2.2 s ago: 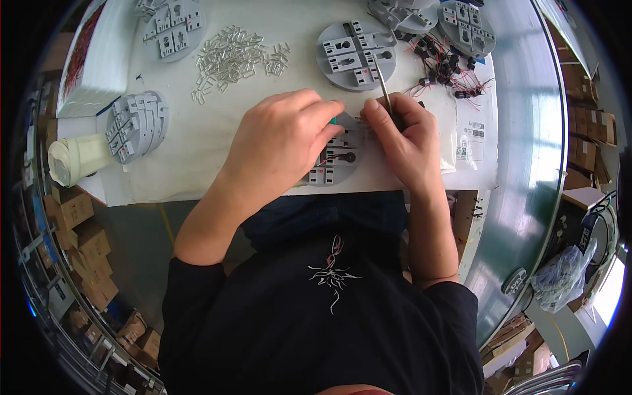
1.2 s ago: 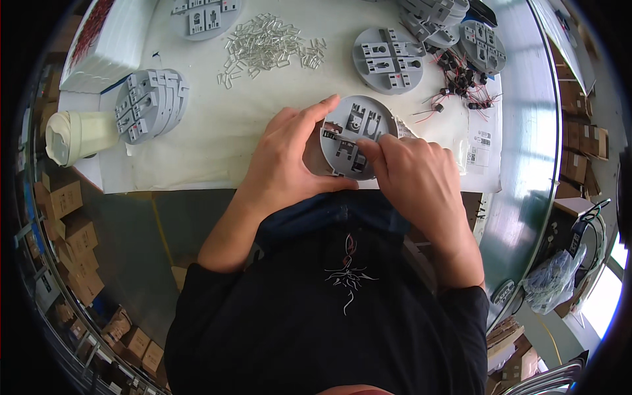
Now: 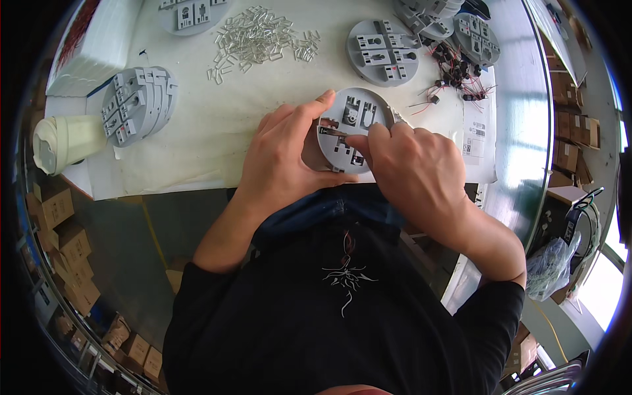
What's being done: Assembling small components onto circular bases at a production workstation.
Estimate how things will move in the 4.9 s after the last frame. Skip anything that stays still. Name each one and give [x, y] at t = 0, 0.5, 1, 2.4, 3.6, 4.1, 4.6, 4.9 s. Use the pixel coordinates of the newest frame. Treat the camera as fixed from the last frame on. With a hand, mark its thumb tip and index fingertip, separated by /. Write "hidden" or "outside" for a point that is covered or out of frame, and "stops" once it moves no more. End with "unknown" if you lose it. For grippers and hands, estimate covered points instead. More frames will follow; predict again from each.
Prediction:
flat metal hand tool: [339, 134] [341, 134] [349, 193] [466, 137] [369, 148] [477, 153] [439, 152] [354, 176]
round gray plastic base: [355, 130] [355, 128] [372, 130] [537, 188] stops
round gray plastic base: [382, 52] [382, 52] [382, 52] [393, 133] [361, 132] [362, 134] [370, 137] [381, 144]
small black component with red wires: hidden hidden hidden [424, 128] hidden [383, 145] [383, 145] hidden
left hand: [351, 177]/[334, 95] [350, 174]/[334, 94] [306, 133]/[310, 93] [393, 162]/[417, 92] [356, 136]/[353, 106] [359, 136]/[351, 84] [356, 133]/[345, 82] [315, 125]/[315, 90]
right hand: [355, 142]/[390, 156] [358, 145]/[391, 156] [372, 165]/[397, 155] [431, 133]/[431, 116] [388, 153]/[376, 138] [425, 123]/[405, 144] [401, 140]/[408, 116] [360, 182]/[391, 114]

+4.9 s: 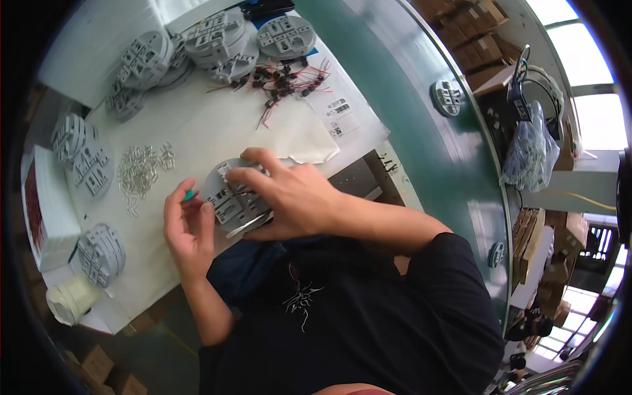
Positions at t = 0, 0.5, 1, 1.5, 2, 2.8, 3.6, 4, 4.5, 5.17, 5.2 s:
flat metal hand tool: [249, 225] [252, 182] [258, 136] [267, 93] [301, 83] [289, 127] [298, 169] [290, 165] [282, 163] [232, 103] [227, 111]
round gray plastic base: [239, 195] [475, 124] [426, 58] stops
round gray plastic base: [213, 35] [213, 35] [213, 35] [232, 88] [238, 178] [217, 183] [217, 183] [236, 177] [238, 172] [237, 178] [237, 178]
small black component with red wires: hidden hidden hidden hidden hidden [254, 148] [262, 195] [265, 173] [265, 171] [247, 174] [247, 174]
left hand: [207, 206]/[191, 183] [201, 204]/[188, 185] [201, 203]/[196, 192] [211, 213]/[184, 192] [255, 208]/[220, 162] [247, 183]/[227, 160] [252, 204]/[252, 201] [240, 189]/[236, 190] [251, 175]/[220, 146] [259, 190]/[225, 151] [260, 194]/[226, 154]
right hand: [261, 225]/[243, 163] [462, 136]/[481, 115] [374, 33]/[379, 21] [278, 100]/[273, 95] [305, 99]/[305, 91] [257, 142]/[248, 138] [264, 197]/[253, 187] [275, 173]/[264, 164] [272, 166]/[273, 166] [217, 136]/[231, 152] [204, 134]/[213, 139]

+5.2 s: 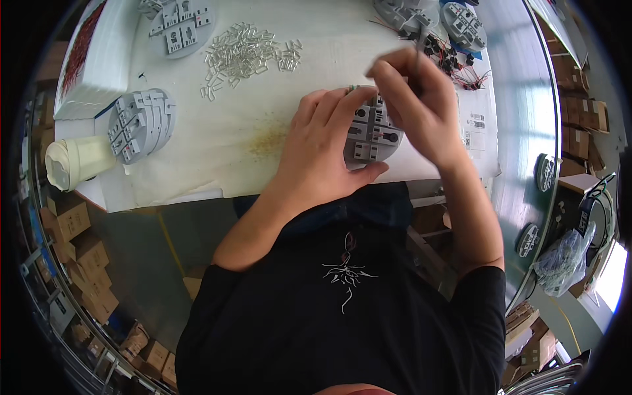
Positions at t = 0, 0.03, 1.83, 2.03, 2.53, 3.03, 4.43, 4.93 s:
flat metal hand tool: [418, 54] [403, 56] [381, 66] [375, 69] [370, 65] [421, 68] [357, 131] [347, 129]
round gray plastic base: [369, 126] [370, 127] [353, 119] [353, 119] [353, 120] [357, 120] [359, 124] [362, 123]
left hand: [372, 150]/[372, 92] [371, 154]/[372, 96] [358, 153]/[346, 96] unknown
right hand: [382, 74]/[380, 97] [364, 60]/[364, 72] [367, 88]/[377, 85] [365, 88]/[374, 85] [360, 90]/[370, 89] [398, 47]/[392, 69] [374, 130]/[400, 140] [365, 136]/[395, 142]

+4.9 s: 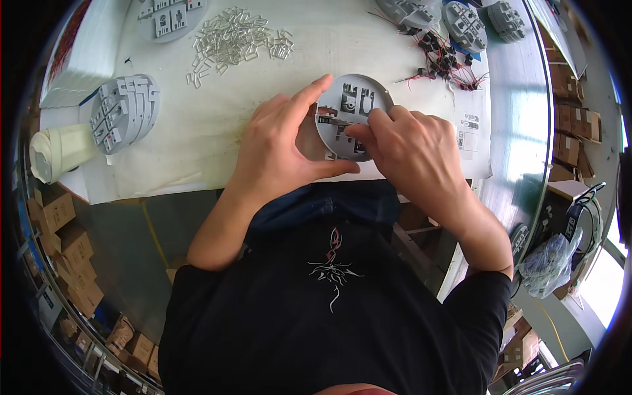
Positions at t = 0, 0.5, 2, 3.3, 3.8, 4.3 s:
flat metal hand tool: [338, 122] [334, 122] hidden [376, 154] [505, 136] [457, 41]
round gray plastic base: [354, 118] [355, 117] [538, 99] [549, 173] stops
round gray plastic base: hidden hidden hidden [377, 102] [359, 111] [303, 116]
round gray plastic base: hidden hidden hidden [518, 141] [505, 130] [480, 22]
left hand: [349, 164]/[333, 77] [350, 165]/[334, 77] [275, 114]/[286, 101] [314, 126]/[301, 80] [353, 150]/[360, 69] [312, 143]/[275, 71]
right hand: [357, 131]/[388, 138] [350, 128]/[381, 137] [539, 107]/[547, 104] [407, 148]/[398, 140] [493, 140]/[498, 139] [448, 41]/[448, 33]

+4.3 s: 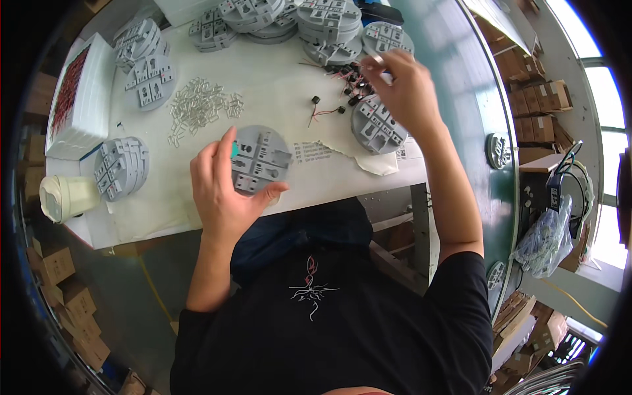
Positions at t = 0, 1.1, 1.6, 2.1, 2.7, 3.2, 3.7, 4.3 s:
flat metal hand tool: [380, 64] [357, 155] [353, 145] [343, 153] [319, 140] [345, 135] [243, 70] [306, 58]
round gray plastic base: [259, 160] [268, 147] [268, 147] [268, 147] [277, 147] [273, 149] [264, 154] [264, 154]
left hand: [273, 182]/[232, 128] [293, 176]/[285, 164] [298, 185]/[300, 177] [279, 172]/[276, 166] [293, 158]/[273, 127] [290, 149]/[271, 123] [252, 165]/[250, 144] [260, 155]/[253, 135]
right hand: [371, 67]/[372, 60] [304, 170]/[301, 157] [309, 177]/[304, 159] [318, 166]/[313, 151] [313, 158]/[311, 144] [315, 109]/[313, 152] [246, 91]/[244, 85] [288, 84]/[296, 81]

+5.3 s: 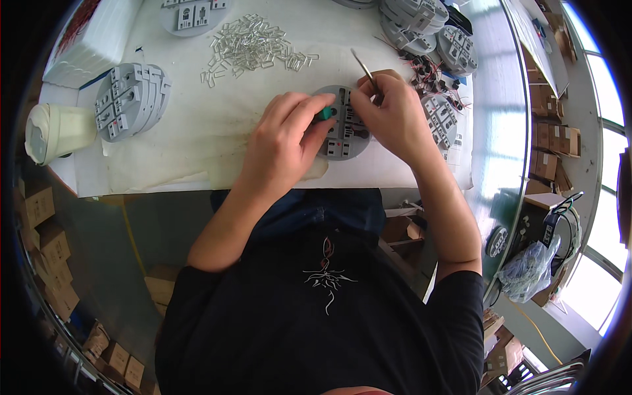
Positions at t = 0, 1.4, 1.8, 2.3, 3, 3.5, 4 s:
flat metal hand tool: [367, 74] [440, 138] [330, 131] [328, 135] [328, 134] [324, 133] [325, 130]
round gray plastic base: [338, 122] [378, 128] [362, 131] [354, 128] stops
right hand: [350, 96]/[362, 98] [457, 95]/[423, 130] [345, 134]/[372, 149] [341, 141]/[370, 154] stops

